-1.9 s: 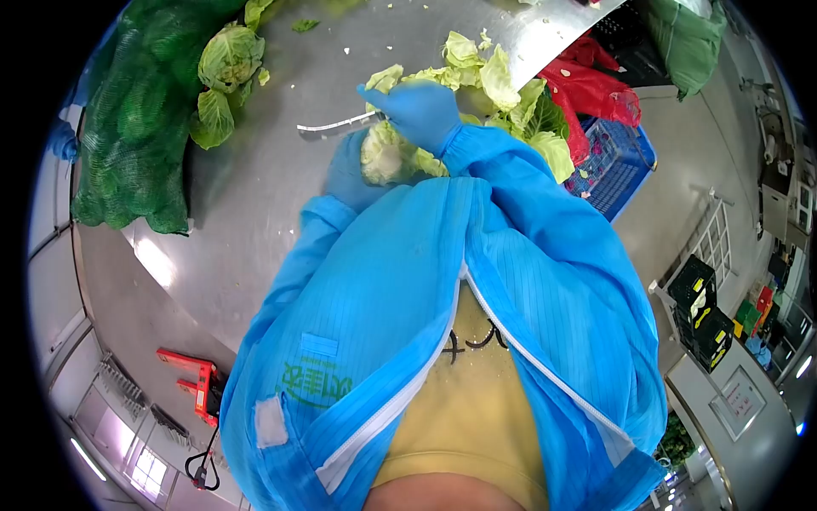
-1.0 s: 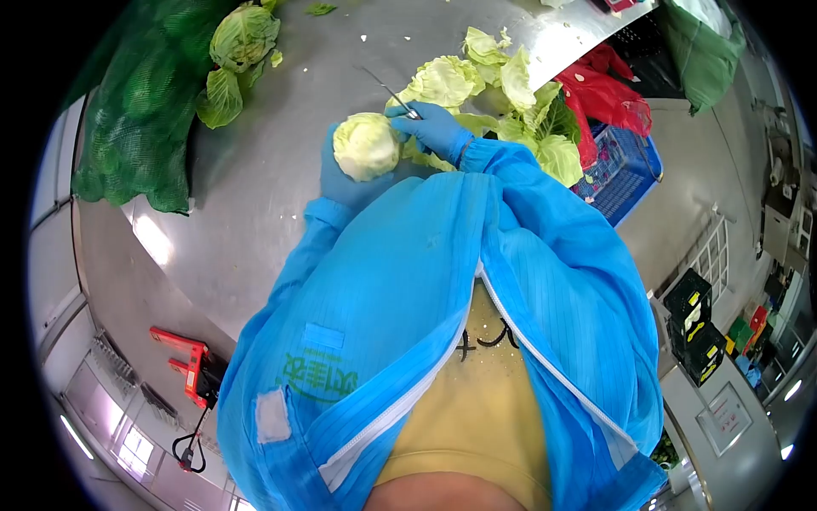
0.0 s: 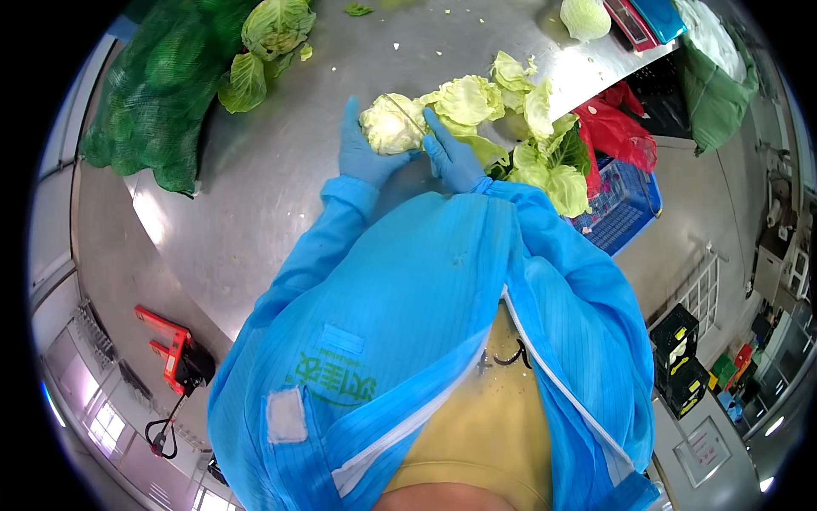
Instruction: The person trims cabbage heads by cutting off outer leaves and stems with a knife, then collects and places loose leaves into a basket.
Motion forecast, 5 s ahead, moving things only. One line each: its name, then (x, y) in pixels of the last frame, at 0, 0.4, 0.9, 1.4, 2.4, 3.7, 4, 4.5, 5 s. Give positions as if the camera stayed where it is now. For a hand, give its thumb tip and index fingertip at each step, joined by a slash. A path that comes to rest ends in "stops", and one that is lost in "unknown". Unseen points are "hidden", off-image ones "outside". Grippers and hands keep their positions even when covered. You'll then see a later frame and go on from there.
pale cabbage head: (393, 125) (401, 123) (402, 121) (404, 120) (398, 139) (403, 144) (406, 147) (409, 150) (413, 156)
knife: (412, 120) (415, 116) (413, 109) (420, 110) (441, 52) (430, 120) (458, 119) (439, 102) (419, 110)
round cabbage slice: hidden hidden hidden hidden (430, 62) (478, 23) stops
left hand: (416, 150)/(356, 105) (418, 153)/(375, 98) (423, 148)/(372, 100) (425, 150)/(375, 101) (404, 170)/(381, 109) (426, 175)/(394, 128) (430, 175)/(407, 132) (430, 183)/(410, 140) (426, 186)/(403, 143)
right hand: (423, 141)/(428, 115) (427, 137)/(433, 114) (422, 129)/(433, 102) (427, 121)/(436, 105) (438, 77)/(450, 53) (411, 145)/(428, 141) (424, 135)/(425, 145) (426, 133)/(431, 124) (415, 129)/(420, 106)

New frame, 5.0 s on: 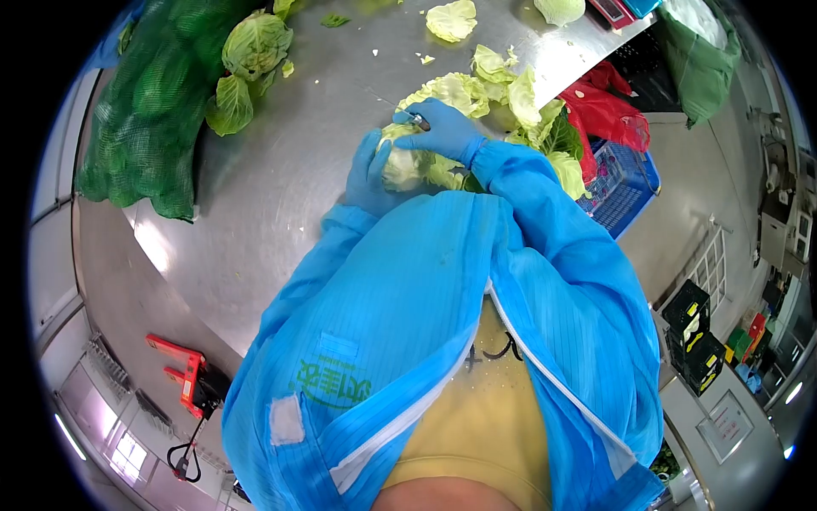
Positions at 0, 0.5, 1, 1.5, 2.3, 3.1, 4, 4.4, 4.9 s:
pale cabbage head: (403, 158) (398, 163) (384, 161) (388, 158) (401, 145) stops
knife: (403, 112) (451, 87) (371, 128) (399, 119) (401, 109) (396, 100) (452, 93) (397, 108) (393, 109)
left hand: (419, 187)/(391, 147) (414, 189)/(382, 157) (396, 175)/(364, 147) (391, 179)/(376, 138) (399, 174)/(385, 118) (399, 172)/(388, 115) stops
right hand: (402, 132)/(405, 108) (444, 98)/(452, 99) (395, 145)/(386, 125) (405, 147)/(400, 135) (421, 135)/(416, 116) (416, 130)/(414, 113) (433, 112)/(436, 96) (416, 131)/(418, 115) (413, 137)/(410, 113)

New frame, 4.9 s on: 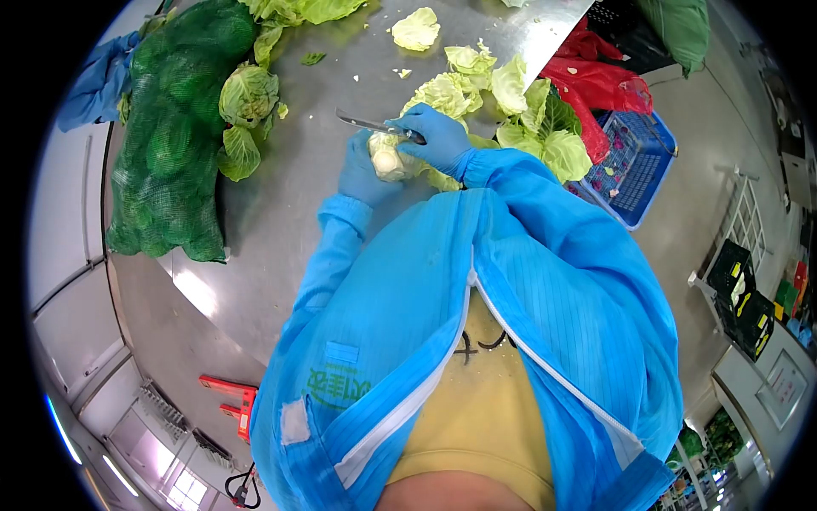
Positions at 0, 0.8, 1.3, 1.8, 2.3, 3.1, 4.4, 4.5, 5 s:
knife: (377, 126) (410, 122) (420, 124) (386, 120) (398, 119) (437, 126) (385, 124) (403, 126) (407, 119)
left hand: (403, 181)/(372, 130) (406, 182)/(373, 131) (408, 178)/(369, 129) (403, 182)/(371, 130) (406, 176)/(367, 128) (421, 172)/(369, 136) (414, 171)/(369, 136) (417, 173)/(371, 135) (426, 181)/(378, 136)
right hand: (402, 148)/(393, 126) (396, 142)/(406, 131) (413, 136)/(412, 122) (402, 139)/(397, 124) (405, 146)/(412, 132) (413, 140)/(422, 131) (395, 146)/(401, 133) (397, 141)/(404, 132) (392, 137)/(397, 112)

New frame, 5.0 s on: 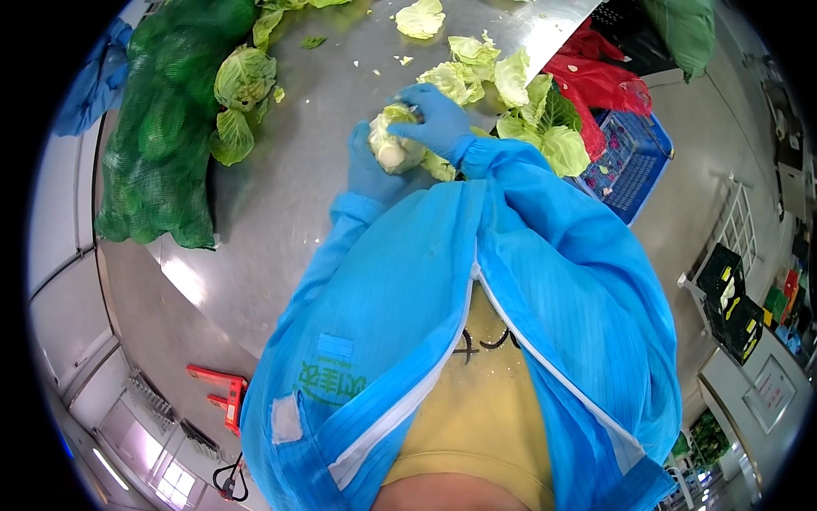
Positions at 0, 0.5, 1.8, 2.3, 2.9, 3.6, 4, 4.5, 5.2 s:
pale cabbage head: (397, 139) (373, 145) (370, 148) (378, 143) (354, 158) (365, 150) stops
knife: (408, 106) (438, 82) (425, 89) (411, 107) (388, 143) (370, 143) (373, 138) stops
left hand: (424, 170)/(378, 122) (380, 168)/(370, 129) (372, 185)/(338, 112) (400, 186)/(350, 108) (373, 165)/(331, 150) (394, 164)/(329, 148) (395, 158)/(331, 145) stops
right hand: (392, 124)/(398, 99) (423, 105)/(422, 89) (429, 150)/(392, 96) (410, 100)/(400, 135) (380, 155)/(378, 119) (382, 155)/(382, 124) (382, 147)/(386, 117) stops

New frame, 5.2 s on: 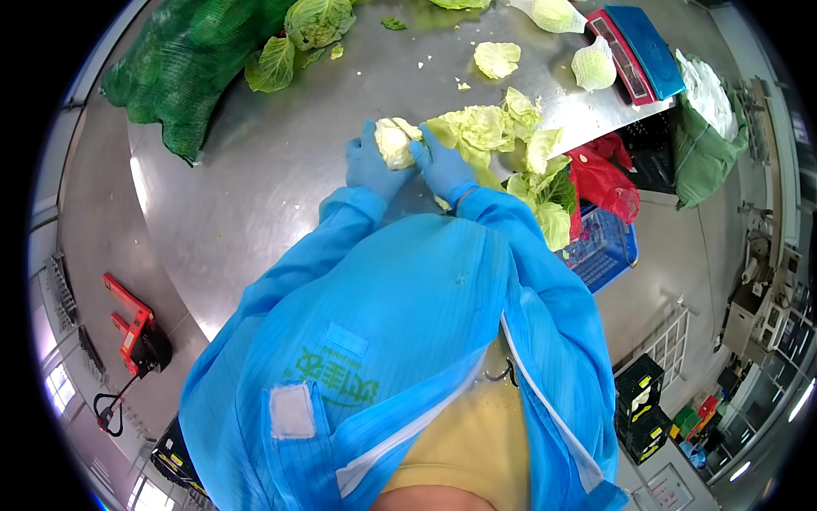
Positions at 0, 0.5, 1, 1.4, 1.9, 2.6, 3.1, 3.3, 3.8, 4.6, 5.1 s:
pale cabbage head: (397, 143) (397, 143) (395, 149) (391, 149) (391, 148) (394, 149) (390, 149) (389, 151) (399, 158) (381, 157) (378, 158)
knife: (411, 137) (422, 146) (399, 116) (399, 128) (400, 142) (418, 145) (403, 127) (408, 127) (424, 130) (421, 126) (409, 142)
white cabbage stem piece: hidden hidden hidden hidden hidden hidden hidden (415, 130) (415, 133) (435, 78) (435, 78)
left hand: (417, 165)/(367, 123) (423, 170)/(376, 122) (413, 175)/(369, 125) (411, 176)/(363, 129) (412, 171)/(364, 128) (410, 172)/(363, 131) (407, 177)/(362, 130) (405, 178)/(362, 130) (414, 188)/(382, 132) (405, 183)/(368, 133) (395, 185)/(376, 136)
right hand: (414, 148)/(427, 130) (419, 148)/(429, 133) (402, 138)/(413, 120) (433, 134)/(452, 110) (411, 159)/(419, 130) (417, 149)/(424, 126) (411, 147)/(418, 126) (417, 144)/(421, 123) (424, 136)/(422, 118) (404, 155)/(420, 136) (403, 152)/(407, 142)

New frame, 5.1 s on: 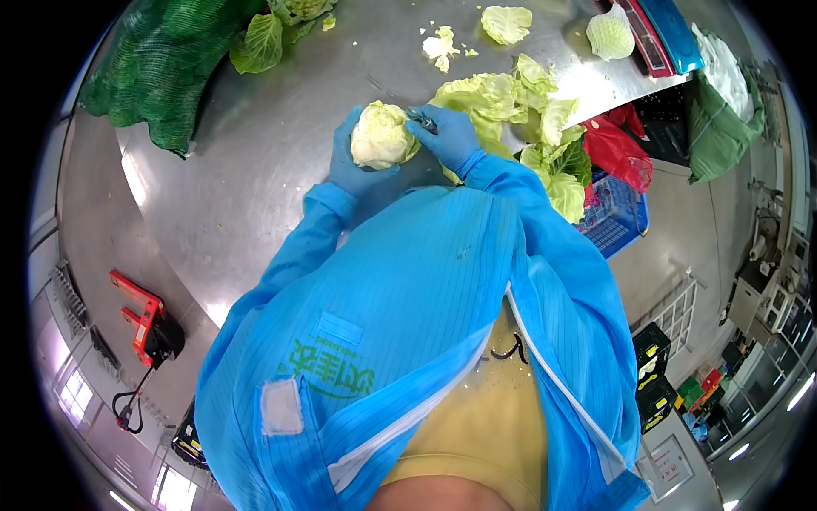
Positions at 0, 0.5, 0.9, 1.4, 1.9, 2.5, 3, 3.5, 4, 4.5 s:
pale cabbage head: (383, 135) (377, 132) (373, 127) (378, 142) (387, 147) (395, 126) (395, 127) (395, 133) stops
knife: (415, 115) (455, 100) (454, 108) (496, 92) (443, 124) (452, 114) (461, 92) (445, 119) (417, 136) (428, 94)
large pale cabbage leaf: hidden (432, 124) (424, 126) (451, 116) (478, 89) stops
left hand: (403, 164)/(379, 113) (379, 155)/(365, 118) (350, 135)/(374, 113) (336, 133)/(389, 118) (390, 154)/(405, 109) (366, 114)/(393, 96) (381, 126)/(390, 91) (393, 147)/(387, 93) (406, 145)/(393, 95) (402, 146)/(392, 95)
right hand: (409, 127)/(413, 115) (443, 102)/(450, 96) (421, 114)/(449, 84) (471, 99)/(480, 91) (427, 128)/(433, 110) (441, 123)/(450, 115) (444, 117)/(461, 95) (425, 135)/(436, 112) (447, 129)/(446, 110) (430, 130)/(438, 108)

